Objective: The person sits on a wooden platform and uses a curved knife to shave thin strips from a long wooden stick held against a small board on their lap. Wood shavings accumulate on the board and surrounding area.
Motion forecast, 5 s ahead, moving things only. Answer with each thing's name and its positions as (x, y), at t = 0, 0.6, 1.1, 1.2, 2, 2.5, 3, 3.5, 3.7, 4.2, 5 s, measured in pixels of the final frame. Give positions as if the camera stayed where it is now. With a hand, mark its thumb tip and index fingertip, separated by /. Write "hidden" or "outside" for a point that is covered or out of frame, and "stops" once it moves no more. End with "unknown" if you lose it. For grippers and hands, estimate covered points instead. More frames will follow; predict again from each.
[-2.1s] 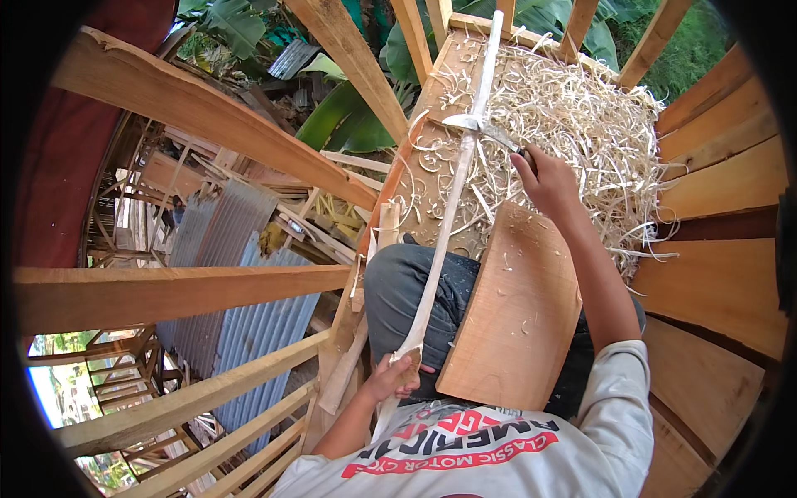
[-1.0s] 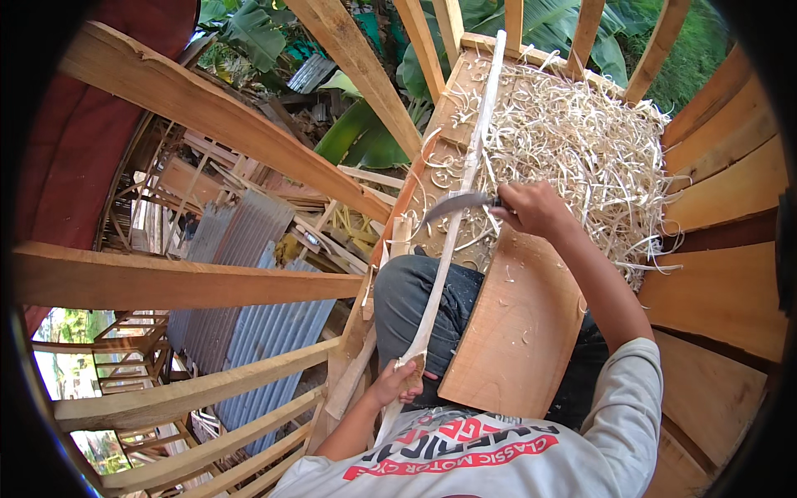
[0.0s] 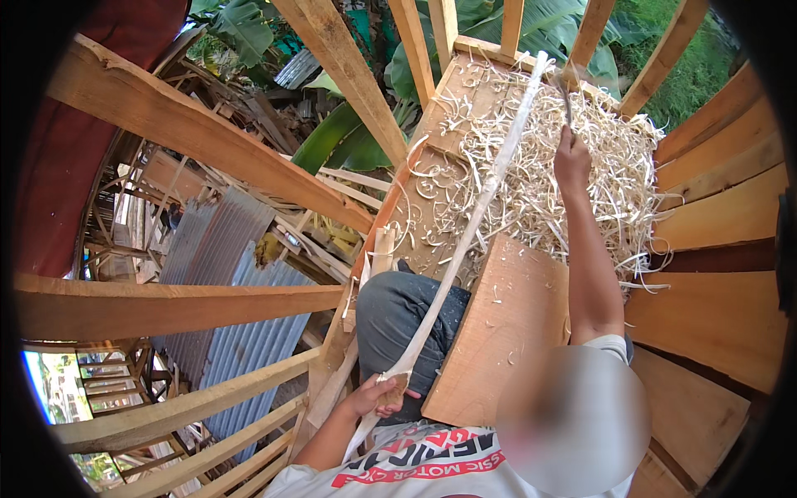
long pale wooden stick: (470, 233) (458, 226) (471, 262) (471, 262) (472, 250) (469, 246) stops
curved knife: (568, 106) (552, 190) (523, 254) (506, 260) (528, 227) (481, 270) (478, 255) (447, 300) (450, 316) (454, 335) (476, 267)
left hand: (394, 378)/(416, 395) (391, 380)/(413, 394) (384, 419)/(384, 419) (383, 420)/(382, 421) (392, 418)/(389, 420) (398, 417)/(387, 418) (404, 416)/(392, 413) (405, 414)/(393, 411) stops
right hand: (563, 127)/(562, 147) (554, 207)/(560, 223) (532, 271)/(554, 283) (517, 278)/(543, 286) (535, 241)/(564, 256) (492, 282)/(529, 284) (485, 262)/(526, 260) (473, 340)/(479, 327) (483, 348)/(481, 331) (495, 334)/(491, 312) (496, 316)/(496, 293)

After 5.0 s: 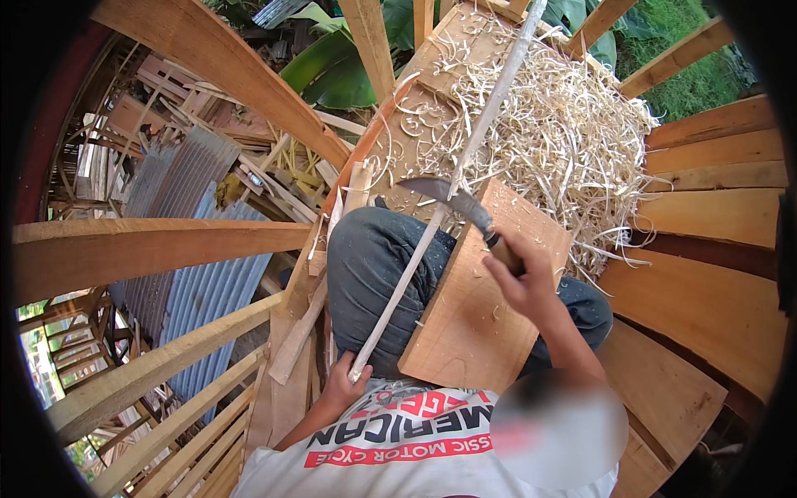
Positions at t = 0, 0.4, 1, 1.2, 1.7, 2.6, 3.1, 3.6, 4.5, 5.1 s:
long pale wooden stick: (453, 186) (451, 186) (453, 183) (449, 179) (453, 181) (469, 213) (466, 183) (475, 189) (476, 202) (470, 188)
curved knife: (470, 208) (477, 199) (474, 209) (491, 195) (484, 203) (475, 230) (487, 206) (487, 212) (497, 198) (554, 176)
right hand: (488, 264)/(489, 238) (500, 241)/(506, 218) (488, 251)/(494, 233) (498, 248)/(499, 233) (506, 245)/(505, 256) (497, 261)/(494, 269) (498, 257)/(500, 266) (498, 256)/(505, 245) (510, 245)/(515, 259) (540, 217)/(552, 213)

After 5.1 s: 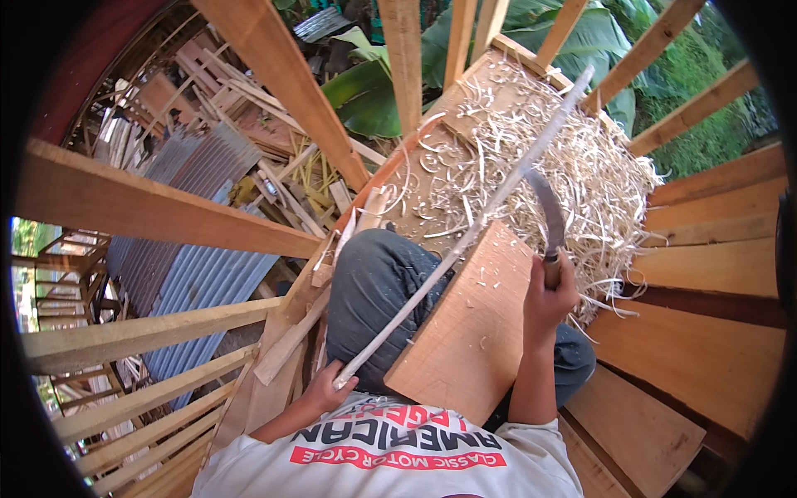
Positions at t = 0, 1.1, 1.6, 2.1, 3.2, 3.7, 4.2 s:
curved knife: (553, 224) (486, 243) (523, 232) (492, 250) (499, 248) (474, 268) (574, 235)
right hand: (535, 260)/(546, 258) (499, 284)/(489, 284) (527, 264)/(530, 258) (498, 293)/(493, 295) (495, 296)/(494, 297) (493, 299)/(497, 310) (540, 277)/(534, 289)

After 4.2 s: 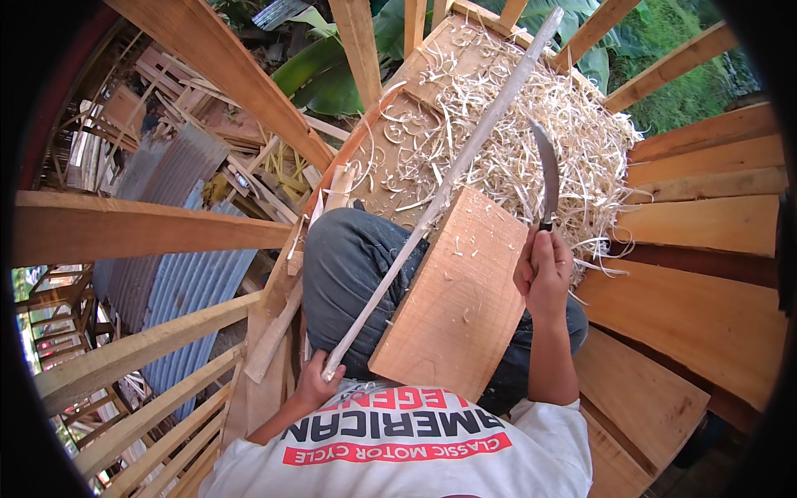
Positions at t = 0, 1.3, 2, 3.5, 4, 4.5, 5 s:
long pale wooden stick: (441, 197) (426, 190) (410, 195) (405, 197) (405, 201) stops
curved knife: (550, 193) (457, 202) (394, 260) (427, 192) (434, 198) (437, 202) (418, 230)
left hand: (343, 367)/(332, 361) (341, 366)/(337, 362) (334, 362)/(335, 366) (330, 356)/(332, 371) stops
right hand: (517, 241)/(512, 255) (462, 216)/(506, 230) (417, 265)/(447, 264) (435, 231)/(452, 233) (453, 240)/(447, 239) (447, 240)/(459, 223) (457, 245)/(455, 253)

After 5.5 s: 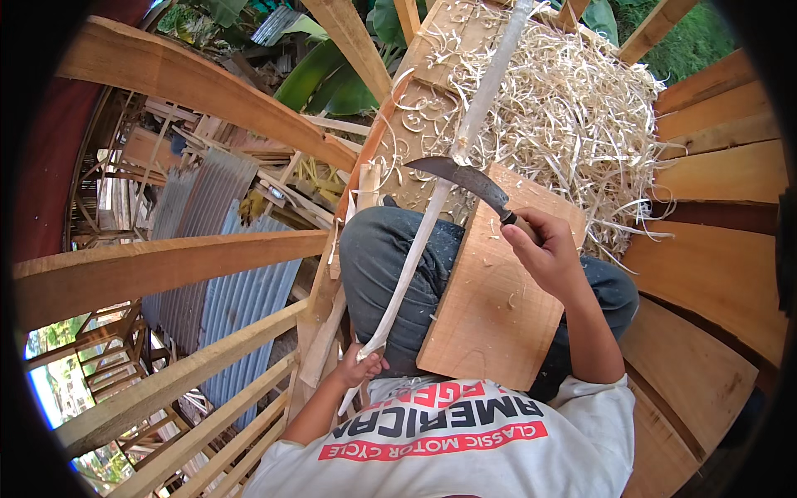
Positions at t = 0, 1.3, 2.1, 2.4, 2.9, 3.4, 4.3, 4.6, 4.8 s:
long pale wooden stick: (441, 192) (432, 188) (480, 181) (483, 183) (496, 188) (464, 207) (498, 177) (494, 190) (497, 174)
curved knife: (479, 186) (482, 180) (539, 160) (502, 194) (542, 187) (640, 288) (514, 164) (495, 203) (528, 162)
left hand: (377, 354)/(383, 366) (377, 353)/(381, 365) (390, 353)/(391, 363) (390, 351)/(392, 363) (391, 351)/(394, 360) (383, 354)/(390, 361) (393, 343)/(392, 359) (394, 339)/(394, 352) (389, 341)/(391, 347)
right hand: (501, 236)/(501, 237) (498, 235)/(499, 241) (534, 217)/(530, 217) (509, 235)/(512, 245) (554, 234)/(558, 236) (607, 326)/(599, 322) (530, 211)/(534, 205) (533, 218)/(538, 208) (540, 202)/(548, 193)

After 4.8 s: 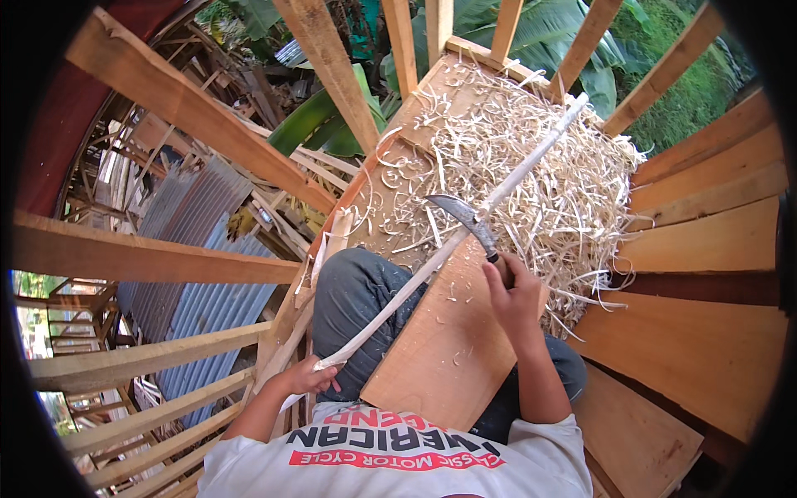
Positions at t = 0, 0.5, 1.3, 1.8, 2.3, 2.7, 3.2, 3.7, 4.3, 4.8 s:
curved knife: (478, 230) (488, 241) (493, 244) (489, 245) (619, 242) (439, 289) (463, 269) (607, 227) (448, 270) (490, 256)
right hand: (483, 268)/(493, 261) (491, 284)/(488, 280) (495, 291)/(489, 286) (487, 294)/(483, 287) (572, 272)/(558, 268) (483, 299)/(477, 298) (477, 310)/(472, 310) (543, 272)/(533, 277) (463, 306)/(469, 294) (492, 281)/(499, 281)

